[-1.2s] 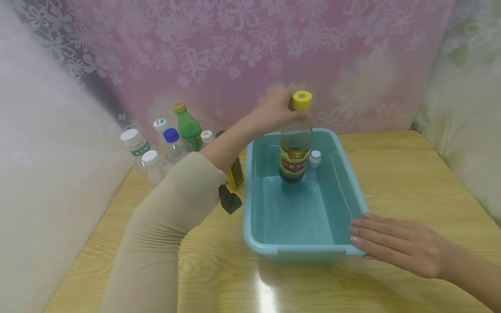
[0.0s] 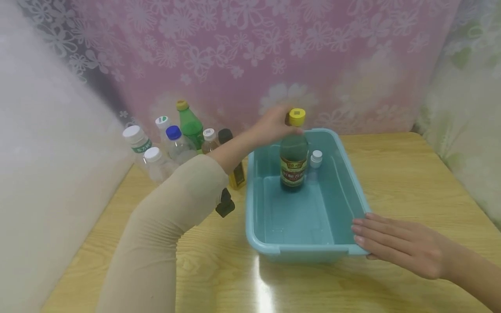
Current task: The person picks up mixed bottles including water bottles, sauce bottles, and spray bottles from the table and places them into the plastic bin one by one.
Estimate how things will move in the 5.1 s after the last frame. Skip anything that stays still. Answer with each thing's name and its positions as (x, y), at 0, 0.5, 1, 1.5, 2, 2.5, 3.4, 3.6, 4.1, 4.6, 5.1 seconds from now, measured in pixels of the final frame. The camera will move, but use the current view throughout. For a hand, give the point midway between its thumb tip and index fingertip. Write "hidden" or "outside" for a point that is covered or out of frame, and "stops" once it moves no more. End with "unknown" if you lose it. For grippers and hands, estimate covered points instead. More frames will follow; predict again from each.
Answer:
oil bottle with black cap: (236, 171) (236, 171) (236, 171) (236, 171) (236, 171) (236, 171) (230, 166) (231, 167) (229, 161) (227, 148) (220, 128)
left hand: (307, 123) (303, 123) (276, 119) (258, 114) (240, 114) (239, 131) (241, 137) (242, 138) (241, 128) (240, 112) (236, 93)

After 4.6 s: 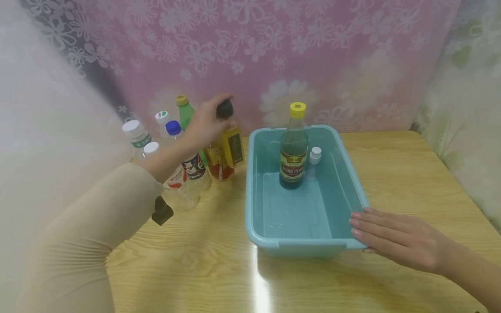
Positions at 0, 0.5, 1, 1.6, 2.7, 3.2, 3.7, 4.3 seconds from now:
oil bottle with black cap: (231, 140) (228, 120) (231, 100) (246, 97) (264, 127) (266, 140) (268, 150) (267, 153)
left hand: (241, 108) (237, 89) (235, 66) (250, 60) (275, 97) (278, 111) (282, 124) (280, 126)
right hand: (367, 242) (366, 241) (366, 243) (366, 240) (366, 235) (362, 230) (358, 231) (355, 228)

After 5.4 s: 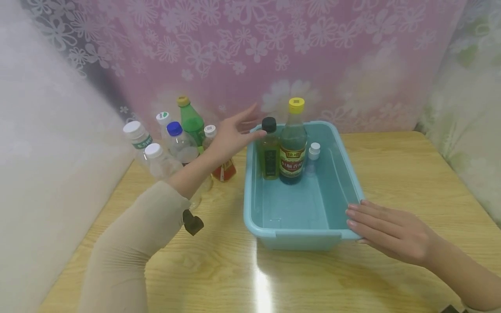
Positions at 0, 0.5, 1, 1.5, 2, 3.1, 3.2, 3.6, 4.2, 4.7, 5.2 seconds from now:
clear water bottle with red and white label: (167, 170) (167, 170) (167, 170) (167, 170) (167, 170) (167, 170) (167, 170) (173, 178) (175, 177) (178, 178) (181, 181)
left hand: (267, 117) (255, 117) (237, 123) (221, 131) (198, 136) (160, 137) (161, 138) (162, 145) (169, 151) (175, 154) (182, 161)

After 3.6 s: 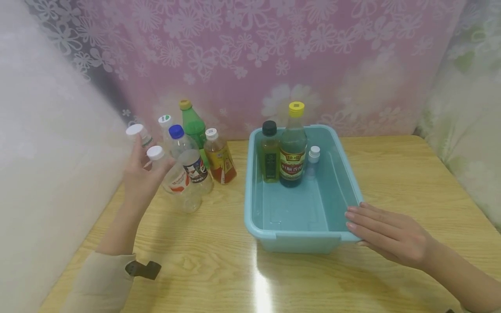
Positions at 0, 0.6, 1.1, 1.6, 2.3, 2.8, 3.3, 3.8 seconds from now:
clear water bottle with red and white label: (176, 178) (178, 178) (180, 179) (184, 183) (200, 186) (205, 184) (209, 169) (210, 149)
left hand: (164, 147) (171, 153) (177, 156) (184, 163) (203, 167) (210, 162) (211, 149) (208, 130)

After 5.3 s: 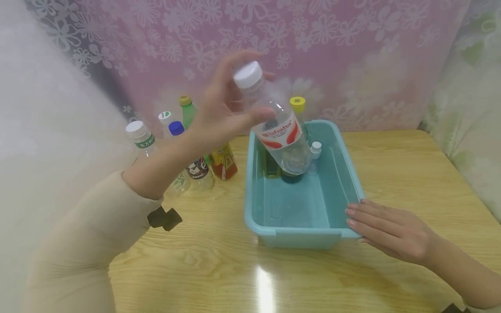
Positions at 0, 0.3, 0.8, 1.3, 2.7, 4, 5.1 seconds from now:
clear water bottle with red and white label: (276, 124) (292, 129) (313, 131) (326, 127) (318, 160) stops
left hand: (271, 89) (298, 98) (334, 103) (351, 101) (342, 136) (331, 132) (288, 129)

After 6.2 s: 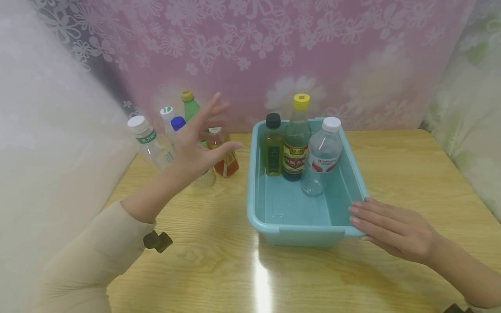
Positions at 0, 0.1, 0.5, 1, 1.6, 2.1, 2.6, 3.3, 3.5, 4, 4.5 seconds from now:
Pepsi bottle with blue cap: (193, 154) (193, 154) (193, 154) (193, 154) (193, 154) (195, 153) (195, 152) (198, 153) (199, 152) (208, 152) (214, 147)
left hand: (235, 120) (229, 118) (210, 114) (193, 114) (193, 118) (199, 126) (198, 128) (200, 126) (202, 126) (213, 127) (217, 121)

